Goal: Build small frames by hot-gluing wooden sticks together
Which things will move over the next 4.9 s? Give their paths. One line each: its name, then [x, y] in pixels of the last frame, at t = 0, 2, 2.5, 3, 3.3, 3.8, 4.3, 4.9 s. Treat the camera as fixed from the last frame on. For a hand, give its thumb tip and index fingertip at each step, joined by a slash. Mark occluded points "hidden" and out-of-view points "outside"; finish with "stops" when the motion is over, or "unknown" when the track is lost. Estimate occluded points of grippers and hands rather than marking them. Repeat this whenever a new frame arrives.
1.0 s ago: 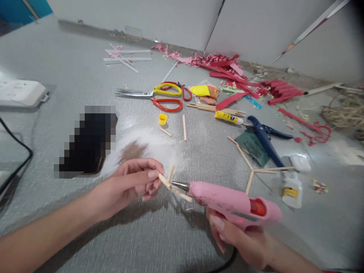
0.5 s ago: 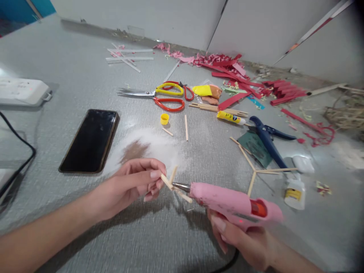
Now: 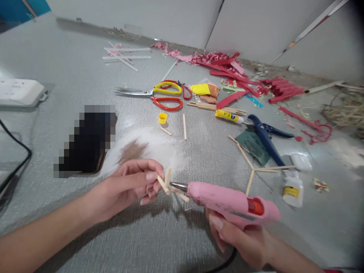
pink hot glue gun: [229, 202] [210, 225] [226, 213] [242, 201] [236, 197] [227, 214] stops
small glued wooden stick frame: [167, 184] [167, 180] [166, 179] [161, 171] [160, 168] [164, 176] stops
single wooden stick: [183, 196] [180, 200] [185, 198] [190, 195] [187, 186] [182, 196] stops
left hand: [161, 174]/[163, 182] [161, 205]/[175, 208] [157, 201]/[163, 198] [156, 189]/[161, 189] [157, 183]/[162, 184] [159, 192]/[163, 193] [160, 195]/[165, 197] [160, 196]/[167, 197]
right hand: [209, 216]/[225, 243] [205, 227]/[208, 233] unknown

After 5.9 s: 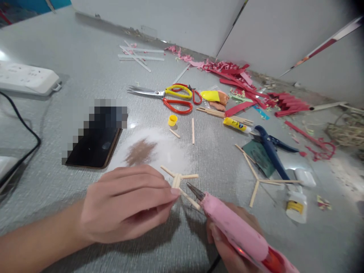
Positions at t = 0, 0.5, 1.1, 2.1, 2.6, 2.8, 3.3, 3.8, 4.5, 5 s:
pink hot glue gun: [238, 230] [233, 228] [235, 227] [234, 227] [232, 227] [234, 227] [256, 192] [242, 184] [240, 184] [225, 217]
small glued wooden stick frame: [177, 180] [177, 179] [178, 181] [179, 180] [179, 180] [180, 180] [179, 175] [176, 174] [174, 168] [177, 172]
single wooden stick: [191, 200] [187, 201] [189, 199] [188, 199] [187, 198] [188, 198] [207, 176] [204, 176] [201, 177] [215, 169]
left hand: [170, 197]/[178, 197] [166, 194]/[177, 196] [171, 198]/[178, 201] [169, 194]/[181, 199] [168, 189]/[181, 195] [170, 187]/[177, 189] [170, 189]/[179, 193] [164, 188]/[173, 191] [167, 186]/[173, 187] [166, 187]/[175, 188]
right hand: [213, 226]/[217, 239] [218, 225]/[216, 236] [213, 222]/[216, 232] [211, 227]/[215, 229] [212, 225]/[213, 232] [214, 226]/[215, 232] [235, 201]/[231, 221] [235, 197]/[236, 216] [233, 199]/[239, 220] [217, 210]/[213, 217]

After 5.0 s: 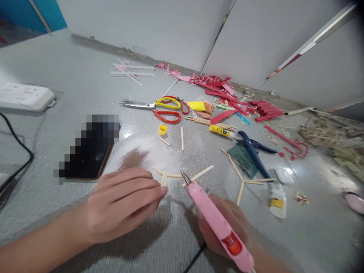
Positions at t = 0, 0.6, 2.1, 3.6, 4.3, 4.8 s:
pink hot glue gun: [212, 216] [191, 223] [237, 173] [207, 166] stops
small glued wooden stick frame: [165, 177] [164, 178] [148, 145] [172, 180] [174, 184] [174, 185]
single wooden stick: [202, 173] [202, 180] [269, 182] [230, 176] stops
left hand: [156, 192]/[164, 192] [158, 194]/[163, 193] [142, 148]/[142, 150] [168, 187]/[158, 181] [169, 193]/[159, 189] [168, 192]/[159, 187]
right hand: [205, 211]/[201, 218] [203, 214]/[195, 209] [226, 178]/[215, 172] [185, 202]/[187, 193] [185, 200]/[184, 196] [187, 200]/[186, 197]

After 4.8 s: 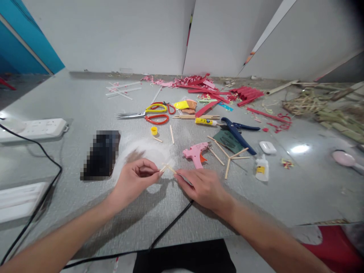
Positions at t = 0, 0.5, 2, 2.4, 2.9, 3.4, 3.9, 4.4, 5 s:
pink hot glue gun: [195, 152] [195, 152] [195, 152] [195, 152] [195, 152] [195, 152] [174, 137] [199, 144] [180, 145]
small glued wooden stick frame: [167, 168] [167, 168] [168, 166] [167, 174] [168, 177] [139, 148] [109, 131] [126, 140] [139, 149]
left hand: [164, 175]/[157, 172] [165, 174]/[157, 173] [173, 178]/[169, 167] [173, 182]/[165, 167] [170, 182]/[166, 164] [148, 155]/[138, 143] [121, 138]/[108, 131] [136, 146]/[126, 138] [149, 160]/[139, 145]
right hand: [178, 177]/[179, 176] [178, 177]/[178, 175] [175, 175]/[170, 173] [171, 180]/[169, 178] [173, 182]/[172, 181] [191, 170]/[199, 164] [179, 161]/[184, 159] [202, 155]/[205, 156] [183, 163]/[189, 162]

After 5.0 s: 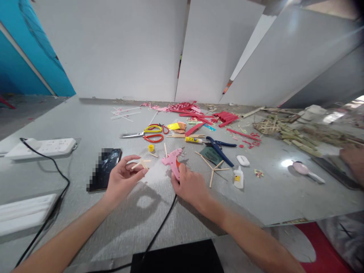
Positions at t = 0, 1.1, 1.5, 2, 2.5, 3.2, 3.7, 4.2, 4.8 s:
pink hot glue gun: [172, 159] [172, 166] [173, 167] [173, 167] [173, 167] [164, 159] [130, 165] stops
small glued wooden stick frame: [141, 162] [146, 168] [167, 188] [187, 176] [144, 184] [98, 205] [92, 229] [184, 186] [185, 172]
single wooden stick: [203, 168] [203, 168] [203, 168] [201, 174] [204, 179] [204, 179] [204, 179] [198, 170] hidden
left hand: [148, 170]/[140, 160] [150, 174]/[143, 162] [164, 192]/[162, 177] [186, 179]/[184, 170] [153, 191]/[139, 179] [108, 207]/[93, 199] [100, 235]/[84, 226] [186, 193]/[180, 182] [183, 175]/[179, 165]
right hand: [175, 175]/[180, 174] [172, 180]/[177, 178] [198, 173]/[200, 167] [208, 182]/[209, 184] [191, 195]/[196, 193] [161, 175]/[167, 170] [135, 178]/[140, 173] [204, 175]/[203, 174] [193, 179]/[192, 176]

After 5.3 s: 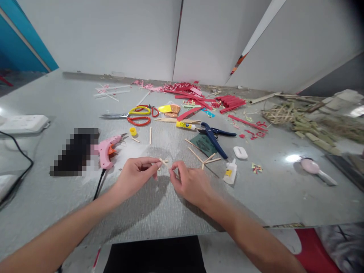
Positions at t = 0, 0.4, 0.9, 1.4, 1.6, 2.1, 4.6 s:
left hand: [163, 164]/[164, 165] [162, 164]/[162, 165] [163, 164]/[164, 165] [152, 159]/[154, 159] [160, 164]/[162, 165] [163, 163]/[164, 166] [129, 210]/[129, 214]
right hand: [172, 171]/[173, 169] [172, 171]/[173, 170] [172, 171]/[173, 170] [173, 171]/[174, 171] [171, 172]/[173, 171] [174, 171]/[175, 173] [170, 162]/[168, 159]

